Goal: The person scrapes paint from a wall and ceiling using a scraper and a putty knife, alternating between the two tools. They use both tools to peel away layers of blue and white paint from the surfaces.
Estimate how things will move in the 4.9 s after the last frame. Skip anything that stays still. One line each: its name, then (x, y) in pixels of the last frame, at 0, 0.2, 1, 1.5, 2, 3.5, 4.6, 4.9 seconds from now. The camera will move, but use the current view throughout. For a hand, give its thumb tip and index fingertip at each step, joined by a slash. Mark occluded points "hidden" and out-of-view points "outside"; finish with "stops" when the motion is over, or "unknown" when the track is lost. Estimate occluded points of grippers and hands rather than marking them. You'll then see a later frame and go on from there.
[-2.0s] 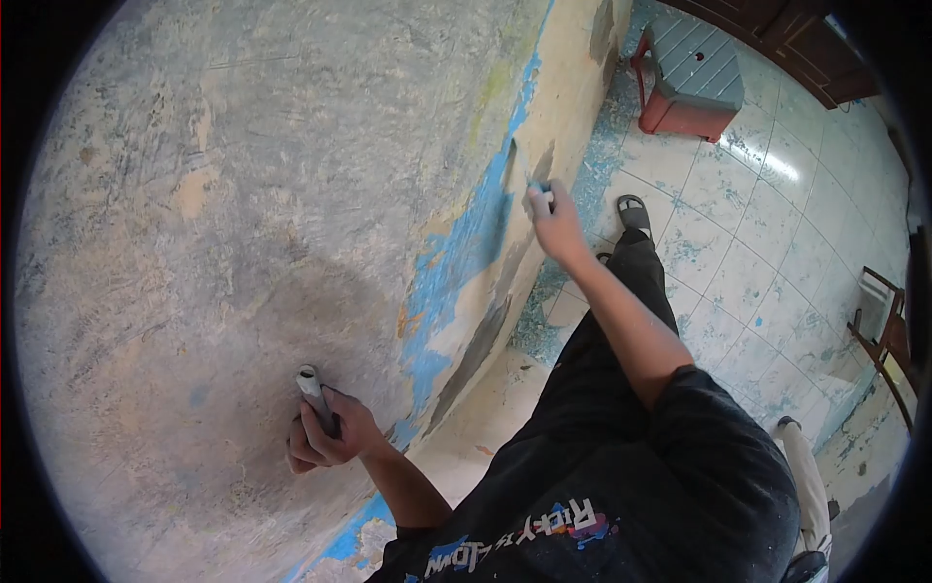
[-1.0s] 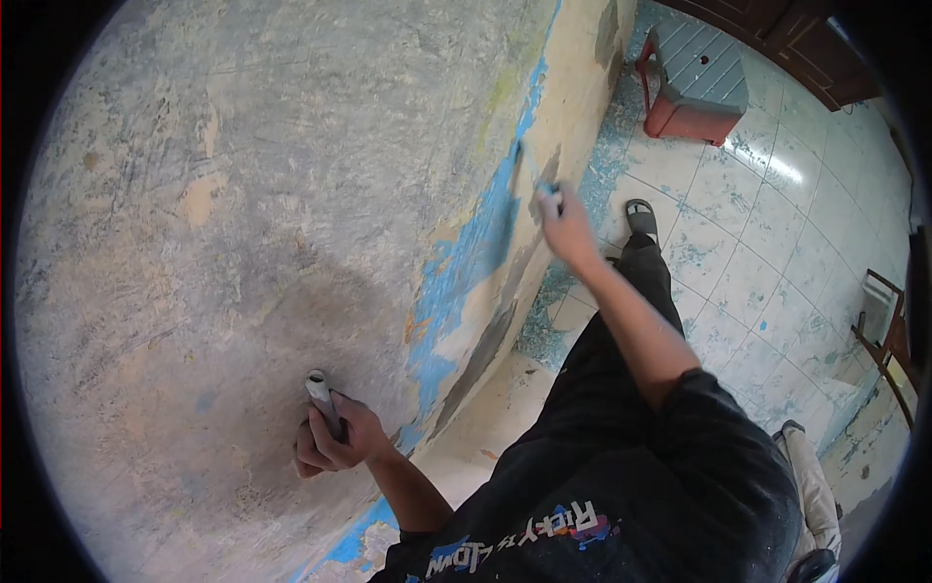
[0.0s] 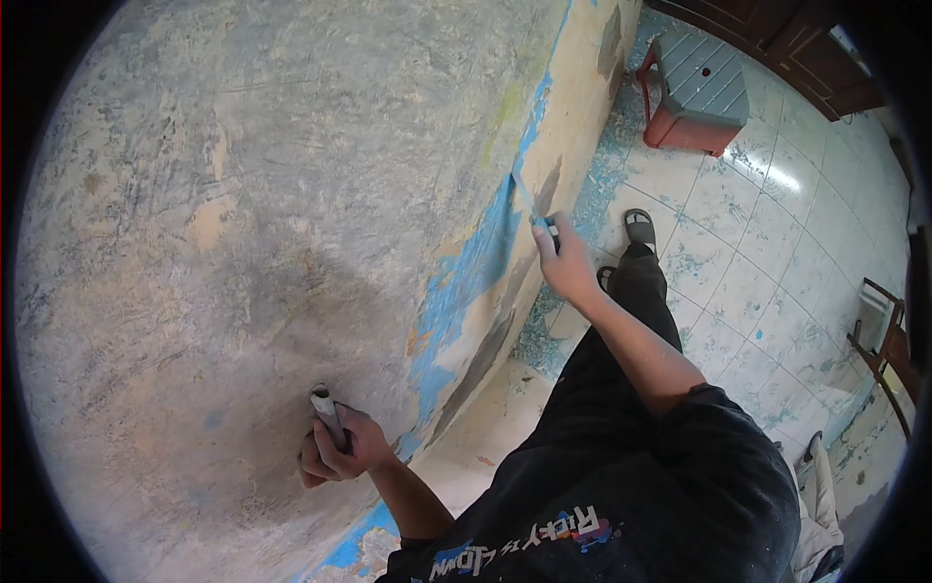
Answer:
blue-handled putty knife: (534, 216) (552, 188) (527, 259) (530, 244) (524, 262) (541, 208) (546, 207) (548, 199)
right hand: (542, 223)/(552, 224) (552, 200)/(563, 201) (526, 269)/(536, 266) (528, 255)/(537, 256) (521, 270)/(529, 267) (538, 227)/(548, 223) (542, 217)/(551, 213) (544, 214)/(554, 214)

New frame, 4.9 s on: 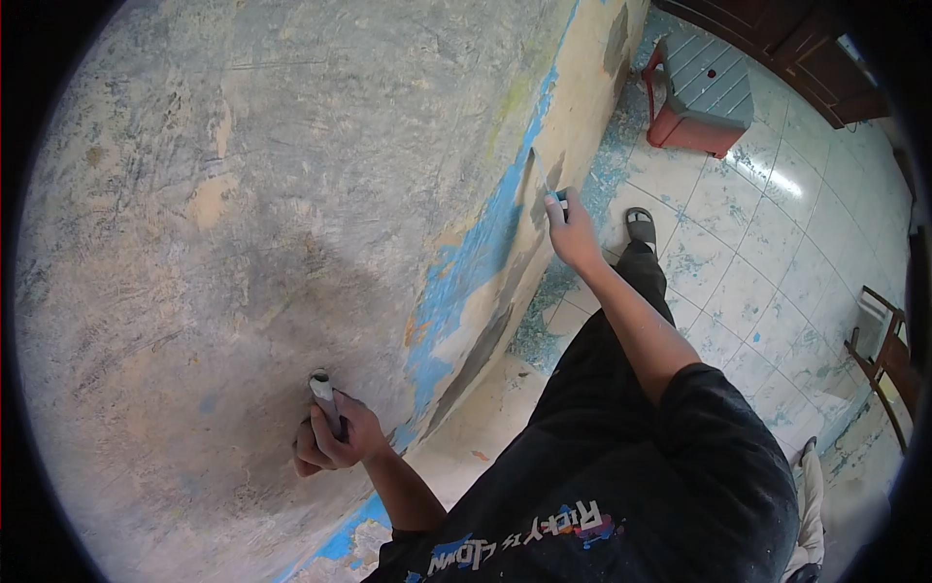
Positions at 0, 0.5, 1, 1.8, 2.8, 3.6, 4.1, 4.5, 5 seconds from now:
blue-handled putty knife: (550, 192) (539, 228) (552, 189) (538, 218) (545, 210) (557, 171) (547, 198) (552, 180) (577, 155)
right hand: (546, 208)/(556, 208) (543, 230)/(554, 229) (546, 201)/(556, 204) (541, 225)/(553, 225) (548, 210)/(559, 212) (551, 177)/(564, 179) (545, 201)/(555, 199) (548, 181)/(553, 196) (574, 141)/(573, 158)

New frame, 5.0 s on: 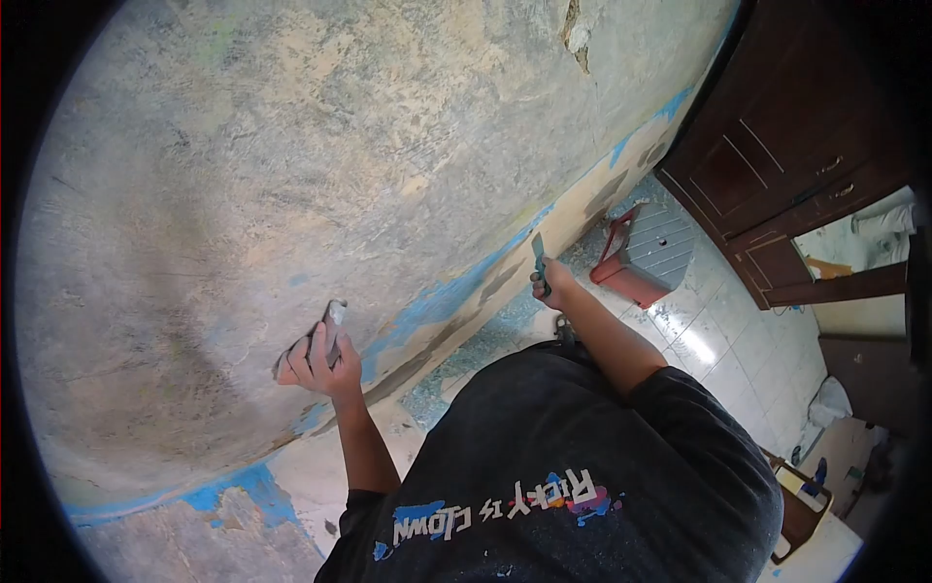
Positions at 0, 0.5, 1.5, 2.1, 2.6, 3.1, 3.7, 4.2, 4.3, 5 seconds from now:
blue-handled putty knife: (540, 264) (545, 247) (524, 256) (507, 274) (495, 291) stops
gray metal scraper with tubular handle: (329, 334) (389, 293) (394, 293) (356, 327) (338, 345) (350, 331) (360, 315) stops
left hand: (332, 329)/(320, 325) (390, 293)/(378, 287) (396, 296)/(383, 288) (361, 331)/(344, 324) (344, 350)/(327, 346) (354, 334)/(341, 330) (361, 322)/(354, 315) stops
right hand: (543, 254)/(537, 264) (544, 238)/(542, 247) (520, 248)/(519, 258) (507, 265)/(506, 280) (495, 279)/(492, 295) (498, 283)/(495, 295) (496, 282)/(493, 294) (493, 285)/(491, 298) stops

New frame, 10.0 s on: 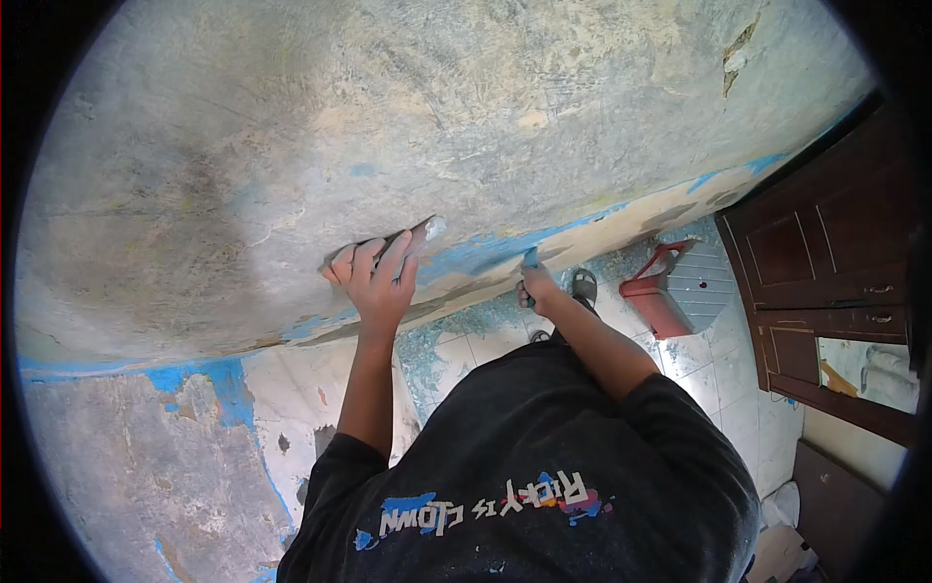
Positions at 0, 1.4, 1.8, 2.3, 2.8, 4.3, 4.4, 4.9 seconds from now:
blue-handled putty knife: (530, 264) (576, 296) (523, 305) (470, 300) (465, 292) stops
gray metal scraper with tubular handle: (417, 242) (383, 299) (367, 342) (323, 350) (308, 325) (314, 312) stops
left hand: (406, 252)/(404, 237) (385, 304)/(372, 294) (374, 345)/(358, 337) (329, 351)/(317, 343) (313, 335)/(303, 328) (316, 319)/(312, 311) stops
right hand: (522, 266)/(520, 269) (575, 304)/(583, 297) (525, 314)/(531, 304) (473, 311)/(480, 297) (467, 301)/(478, 290) stops

